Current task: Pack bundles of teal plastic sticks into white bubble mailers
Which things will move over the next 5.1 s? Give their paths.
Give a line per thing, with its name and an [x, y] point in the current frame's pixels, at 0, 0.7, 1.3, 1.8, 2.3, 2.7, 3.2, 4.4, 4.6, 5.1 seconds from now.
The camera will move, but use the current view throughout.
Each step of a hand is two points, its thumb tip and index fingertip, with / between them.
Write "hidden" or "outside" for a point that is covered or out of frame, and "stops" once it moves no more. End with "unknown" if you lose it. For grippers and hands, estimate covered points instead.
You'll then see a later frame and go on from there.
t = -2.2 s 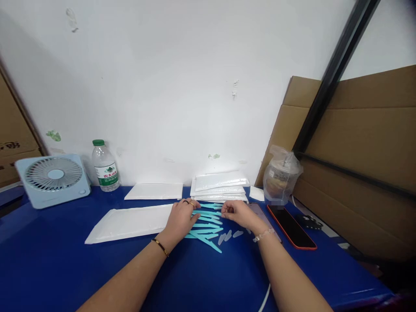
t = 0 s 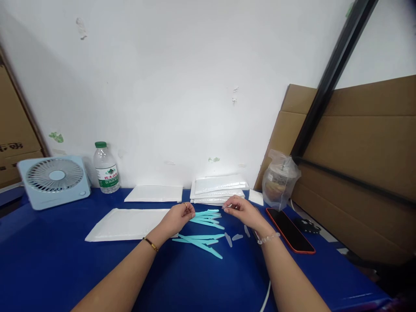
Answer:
teal plastic stick: hidden hidden [203, 242] [203, 242] [203, 242] [203, 242] [203, 242] [202, 242] [205, 240] [204, 217]
small clear plastic cap: [246, 231] [246, 231] [246, 231] [246, 231] [246, 231] [246, 231] [246, 231] hidden hidden [224, 206]
left hand: [196, 214]/[193, 216] [200, 222]/[200, 215] [203, 235]/[200, 234] [200, 225]/[196, 225] [202, 226]/[202, 219] [198, 235]/[198, 237] [201, 210]/[201, 216] [201, 246]/[200, 241] [202, 237]/[201, 240] [204, 216]/[201, 223]
right hand: [224, 210]/[223, 209] [219, 218]/[217, 216] [230, 232]/[226, 233] [222, 224]/[218, 226] [224, 222]/[219, 220] [242, 237]/[237, 235] [235, 194]/[233, 193] [247, 231]/[241, 227] [235, 222]/[233, 221] [228, 202]/[231, 207]

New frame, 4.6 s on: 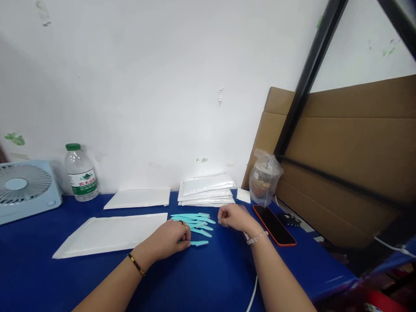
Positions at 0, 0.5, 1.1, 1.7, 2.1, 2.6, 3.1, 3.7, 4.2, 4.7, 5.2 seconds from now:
white bubble mailer: [113, 234] [113, 234] [113, 234] [113, 234] [113, 234] [113, 234] [113, 234] [113, 234] [111, 237] [139, 213] [159, 214]
bundle of teal plastic sticks: [196, 224] [196, 224] [196, 224] [194, 224] [195, 231] [190, 239] [181, 228] [135, 297] [211, 214] [218, 215] [224, 224]
teal plastic stick: [194, 244] [192, 220] [195, 213] hidden hidden hidden hidden hidden hidden hidden hidden
left hand: [191, 241]/[189, 244] [192, 219]/[189, 227] [191, 216]/[188, 223] [191, 237]/[189, 211] [191, 233]/[192, 229] [191, 237]/[193, 230] [202, 218]/[200, 226] [190, 263]/[192, 259] [142, 258]/[158, 207] [149, 186]/[149, 173] [136, 189]/[151, 193]
right hand: [224, 222]/[222, 222] [216, 203]/[220, 208] [212, 203]/[217, 209] [205, 240]/[203, 210] [208, 238]/[200, 226] [205, 237]/[200, 229] [175, 208]/[186, 202] [193, 260]/[169, 243] [210, 195]/[209, 195] [215, 192]/[215, 194] [222, 186]/[213, 199]

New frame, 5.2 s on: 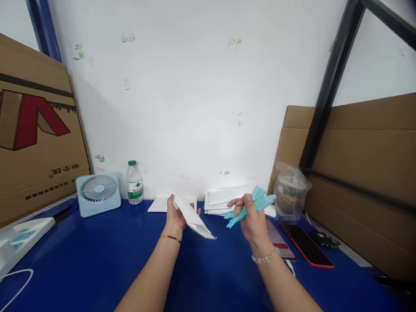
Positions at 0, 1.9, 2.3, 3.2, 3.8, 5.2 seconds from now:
white bubble mailer: [192, 218] [218, 223] [216, 223] [213, 218] [211, 214] [178, 193]
bundle of teal plastic sticks: [250, 206] [224, 201] [223, 204] [217, 212] [209, 213] hidden
left hand: [175, 195]/[184, 199] [211, 211]/[216, 206] [211, 211]/[215, 205] [208, 208]/[213, 200] [203, 209]/[205, 200] [157, 201]/[162, 198]
right hand: [246, 195]/[238, 205] [209, 201]/[216, 206] [206, 211]/[211, 213] [208, 219]/[206, 209] [206, 207]/[203, 199] [197, 195]/[200, 198]

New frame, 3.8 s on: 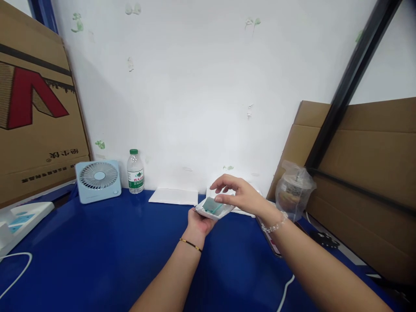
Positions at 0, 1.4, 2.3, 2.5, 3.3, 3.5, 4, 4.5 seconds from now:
white bubble mailer: [214, 208] [181, 185] [178, 193] stops
white bubble mailer: [235, 189] [235, 189] [230, 183] [229, 183] [222, 192] [215, 190] [180, 178] [173, 214]
bundle of teal plastic sticks: hidden hidden hidden hidden [237, 224] [234, 217] [225, 217] [219, 234]
left hand: [206, 202]/[208, 193] [159, 192]/[163, 189] [203, 200]/[202, 199] [218, 202]/[220, 202] [231, 182]/[214, 164] [222, 178]/[210, 166] [176, 162]/[180, 158] [208, 210]/[203, 187]
right hand: [213, 201]/[210, 192] [200, 188]/[202, 191] [245, 178]/[243, 177] [244, 178]/[241, 179] [227, 205]/[224, 213] [230, 205]/[230, 212] [236, 206]/[236, 214] [226, 213]/[230, 225]

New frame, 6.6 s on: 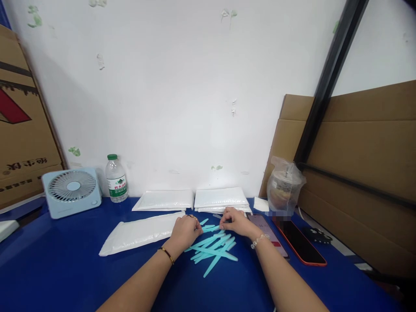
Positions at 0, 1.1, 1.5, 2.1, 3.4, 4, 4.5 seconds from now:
left hand: [200, 230]/[199, 232] [204, 230]/[200, 228] [202, 232]/[201, 235] [208, 240]/[205, 241] [218, 247]/[212, 246] [216, 250]/[211, 246] [205, 238]/[203, 239]
right hand: [220, 227]/[221, 228] [224, 223]/[224, 221] [222, 228]/[224, 229] [225, 234]/[227, 232] [235, 250]/[233, 244] [237, 253]/[235, 244] [233, 234]/[234, 231]

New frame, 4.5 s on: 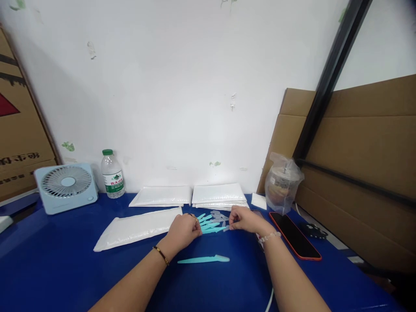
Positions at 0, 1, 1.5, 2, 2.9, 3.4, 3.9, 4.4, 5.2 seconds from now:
teal plastic stick: [204, 259] [203, 218] [199, 215] [201, 217] [207, 247] stops
teal plastic stick: hidden hidden hidden hidden hidden hidden [207, 218] [212, 237] [208, 241]
left hand: [201, 233]/[200, 234] [202, 220]/[198, 225] [196, 218]/[196, 217] [198, 220]/[198, 219] [201, 234]/[201, 234] [200, 232]/[200, 238] [200, 222]/[199, 228] [203, 236]/[202, 235] [195, 220]/[196, 224]
right hand: [230, 229]/[230, 226] [227, 208]/[225, 208] [223, 207]/[220, 206] [219, 210]/[216, 209] [232, 224]/[230, 224] [227, 215]/[226, 213] [225, 207]/[227, 207] [225, 222]/[228, 222] [224, 206]/[226, 207]

